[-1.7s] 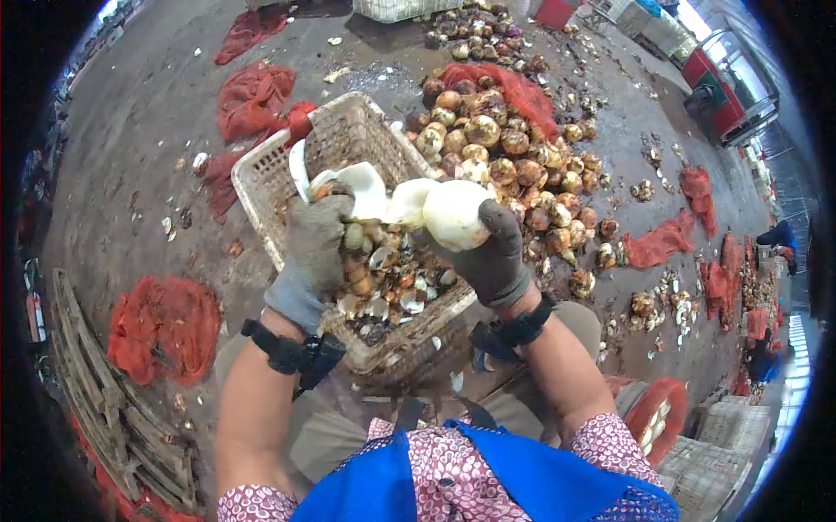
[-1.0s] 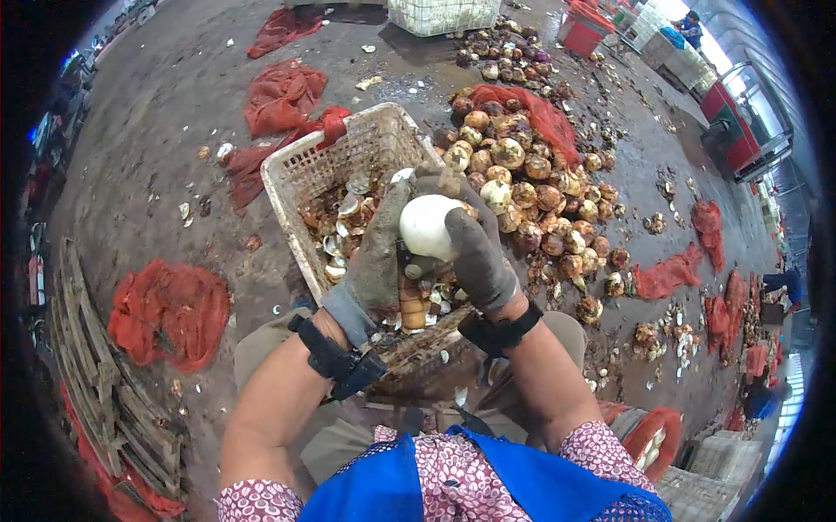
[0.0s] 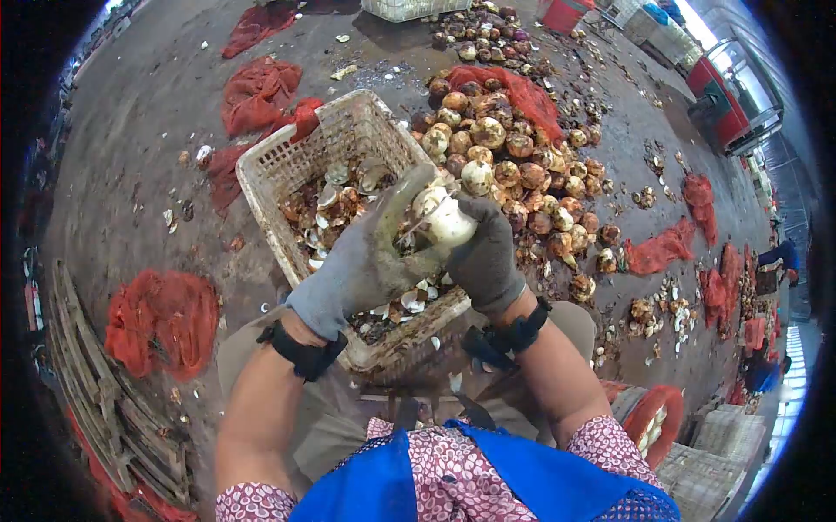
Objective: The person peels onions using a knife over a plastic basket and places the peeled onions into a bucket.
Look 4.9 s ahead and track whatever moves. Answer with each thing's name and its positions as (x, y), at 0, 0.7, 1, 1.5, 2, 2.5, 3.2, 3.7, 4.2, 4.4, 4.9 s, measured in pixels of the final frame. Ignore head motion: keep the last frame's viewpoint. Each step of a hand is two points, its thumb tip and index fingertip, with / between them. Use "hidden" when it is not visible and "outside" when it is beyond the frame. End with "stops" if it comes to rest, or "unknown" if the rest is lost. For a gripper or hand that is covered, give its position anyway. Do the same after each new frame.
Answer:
curved knife with wooden handle: (410, 227) (372, 192) (442, 229) (439, 223) (425, 214) (399, 193) (379, 207) (311, 173) (249, 209) (278, 190) (310, 184)
small white onion: (447, 219) (459, 205) (474, 190) (470, 210) (495, 224) (475, 264) (725, 390) hidden hidden hidden hidden
left hand: (442, 249)/(429, 173) (394, 182)/(387, 158) (410, 223)/(405, 174) (408, 215)/(406, 207) (444, 201)/(446, 155) (423, 204)/(425, 170) (397, 239)/(378, 218) (350, 168)/(368, 164) (287, 206)/(285, 172) (333, 209)/(325, 164) (350, 172)/(342, 174)
right hand: (477, 220)/(453, 179) (472, 184)/(450, 177) (497, 172)/(467, 171) (495, 191)/(468, 186) (529, 190)/(491, 179) (475, 270)/(447, 197) (739, 400)/(738, 377) (698, 327)/(700, 314) (462, 140)/(464, 131) (490, 135)/(491, 130) (481, 173)/(491, 157)

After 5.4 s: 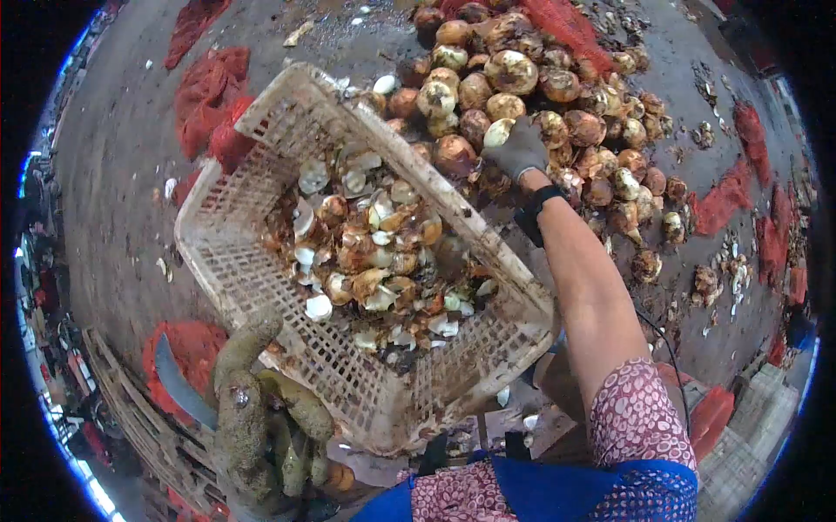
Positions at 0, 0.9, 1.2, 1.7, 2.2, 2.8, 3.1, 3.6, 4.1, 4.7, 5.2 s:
curved knife with wooden handle: (209, 418) outside (333, 493) (209, 456) (367, 505) (428, 483) (426, 436) (451, 432) (484, 442) (471, 439) (403, 482)
large white onion with brown patches: (502, 137) (481, 355) (432, 447) (499, 423) (508, 433) (545, 400) (544, 404) (544, 425) (577, 451) (543, 465) (526, 395)
left hand: (224, 363)/(264, 326) outside/(406, 479) (374, 520)/(358, 459) (139, 434)/(153, 367) outside/(420, 480) (405, 481)/(408, 458) (394, 451)/(385, 413) (398, 423)/(399, 383) (442, 421)/(467, 377) (446, 443)/(477, 411) (436, 499)/(440, 466)

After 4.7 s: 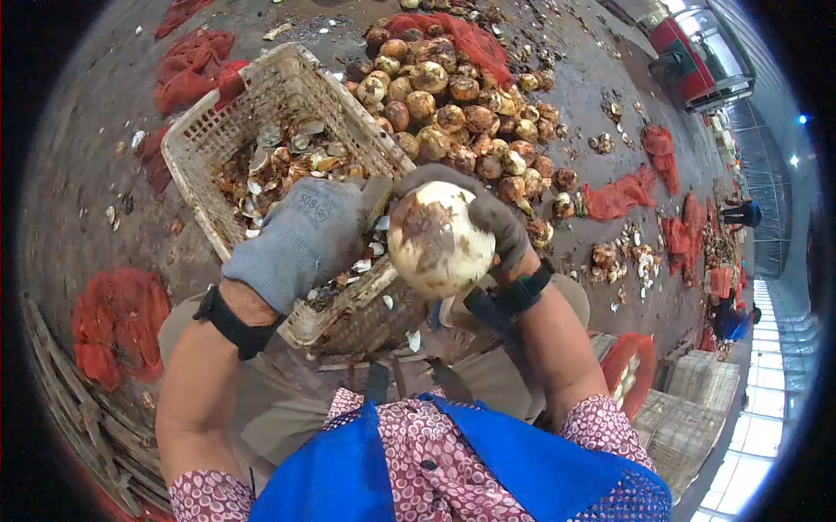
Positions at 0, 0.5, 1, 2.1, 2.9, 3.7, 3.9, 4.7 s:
curved knife with wooden handle: (383, 223) (335, 217) (370, 212) (239, 140) (341, 180) (261, 123) (324, 149) (366, 188)
large white onion with brown patches: (440, 239) (422, 212) (379, 173) (387, 159) (397, 159) (407, 201) (386, 169) (421, 154)
left hand: (365, 231)/(386, 187) (359, 239)/(363, 202) (349, 185)/(354, 150) (247, 96)/(290, 78) (334, 189)/(338, 119) (303, 140)/(303, 117) (366, 142)/(370, 119) (354, 200)/(347, 175)
right hand: (483, 205)/(403, 185) (449, 165)/(406, 162) (431, 128)/(364, 134) (423, 111)/(372, 119) (445, 137)/(393, 107) (438, 180)/(379, 146) (401, 136)/(395, 110) (402, 196)/(442, 103)

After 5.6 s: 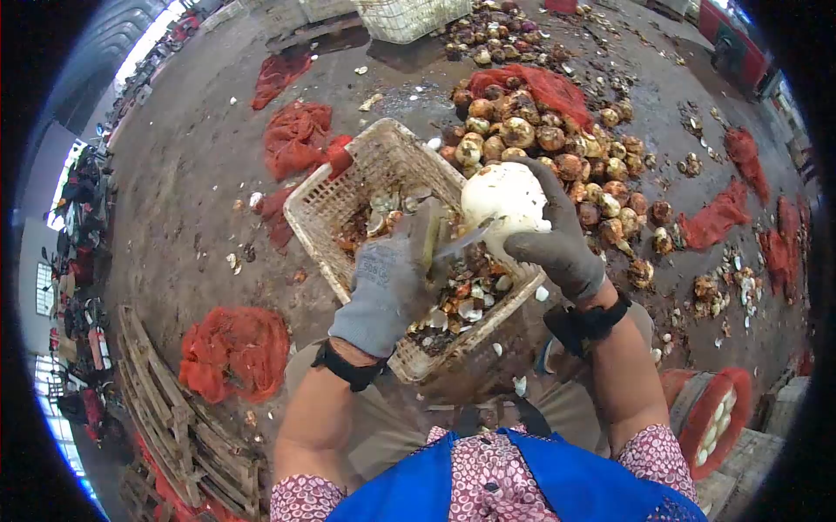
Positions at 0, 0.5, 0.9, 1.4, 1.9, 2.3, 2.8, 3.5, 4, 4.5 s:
curved knife with wooden handle: (444, 251) (426, 237) (427, 216) (434, 206) (415, 194) (399, 197) (394, 194) (431, 204) (445, 201) (439, 200)
large white onion with brown patches: (504, 209) (479, 224) (474, 239) (478, 209) (506, 201) (464, 194) (483, 211) (491, 233) (502, 231) (490, 231)
left hand: (434, 254)/(433, 204) (452, 251)/(456, 245) (444, 233)/(439, 198) (458, 192)/(447, 176) (424, 194)/(397, 172) (411, 185)/(449, 179) (427, 205)/(423, 179) (454, 217)/(468, 200) (470, 213)/(477, 187) (466, 208)/(467, 186)
right hand: (508, 240)/(509, 157) (483, 250)/(495, 176) (477, 254)/(477, 196) (471, 210)/(487, 190) (542, 185)/(499, 162) (497, 167)/(503, 128) (500, 196)/(476, 172) (486, 244)/(490, 185) (502, 233)/(497, 191) (501, 201)/(475, 204)

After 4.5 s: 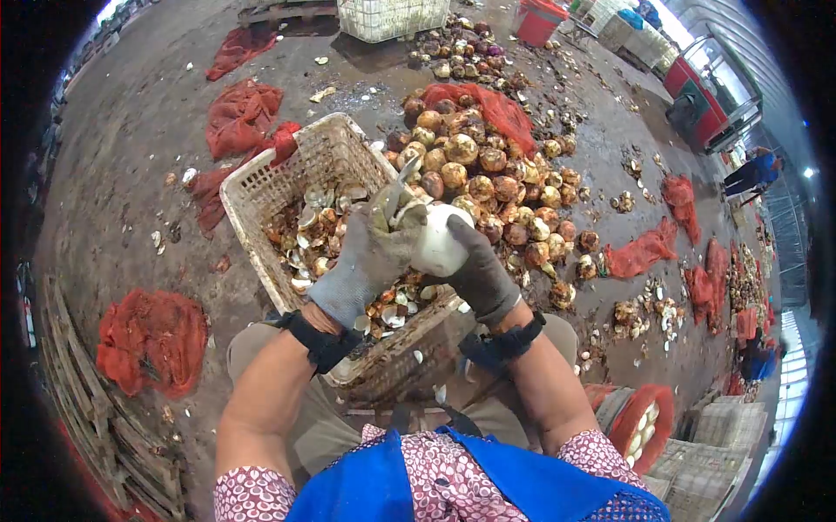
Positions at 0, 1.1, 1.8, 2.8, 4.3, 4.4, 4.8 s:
curved knife with wooden handle: (395, 202) (377, 214) (358, 224) (396, 211) (388, 228) (394, 219) (330, 184)
large white onion with brown patches: (439, 239) (426, 223) (442, 265) (701, 394) hidden hidden hidden
reddish-brown unpeeled onion: (516, 235) (516, 235) (516, 235) (516, 235) (557, 170) (584, 154) (421, 205)
left hand: (421, 214)/(423, 193) (393, 212)/(401, 184) (385, 225)/(410, 191) (412, 234)/(427, 202) (421, 222)/(420, 222) (430, 216)/(432, 210) (349, 183)/(382, 175)
right hand: (456, 212)/(425, 211) (444, 214)/(429, 203) (487, 259)/(416, 193) (692, 390)/(705, 390) (513, 220)/(508, 216) (519, 211)/(511, 190) (383, 248)/(409, 162)

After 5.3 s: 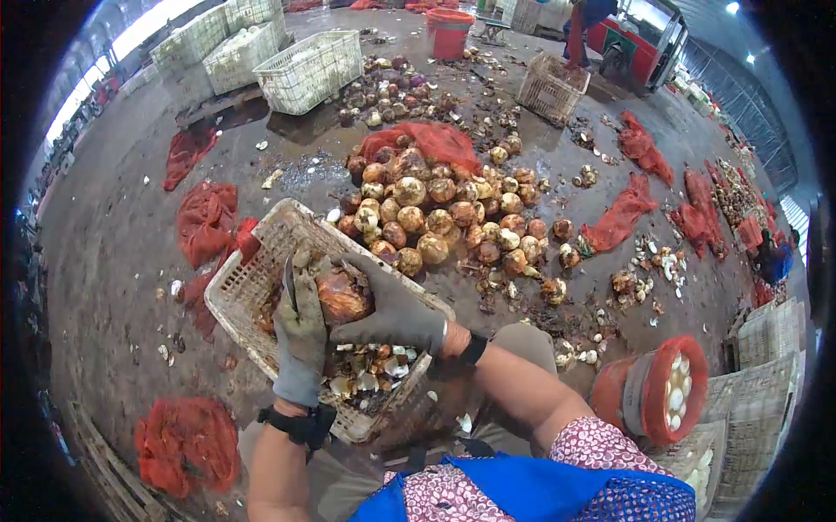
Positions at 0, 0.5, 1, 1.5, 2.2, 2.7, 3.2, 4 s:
curved knife with wooden handle: (291, 287) (303, 302) (277, 289) (349, 318) (354, 318) (355, 321) (367, 315) (368, 313)
reddish-brown unpeeled onion: (340, 295) (383, 277) (355, 294) (373, 280) (369, 282) (376, 311) (393, 312) (396, 299)
left hand: (313, 286)/(298, 260) (332, 315)/(305, 276) (303, 276)/(312, 269) (350, 325)/(329, 277) (342, 341)/(328, 299) (339, 332)/(329, 291) (355, 332)/(350, 297) (366, 337)/(371, 309)
right hand: (339, 331)/(340, 252) (385, 266)/(380, 235) (362, 276)/(350, 255) (393, 277)/(367, 234) (367, 305)/(368, 232) (377, 302)/(365, 276) (392, 295)/(376, 284) (388, 330)/(382, 264)

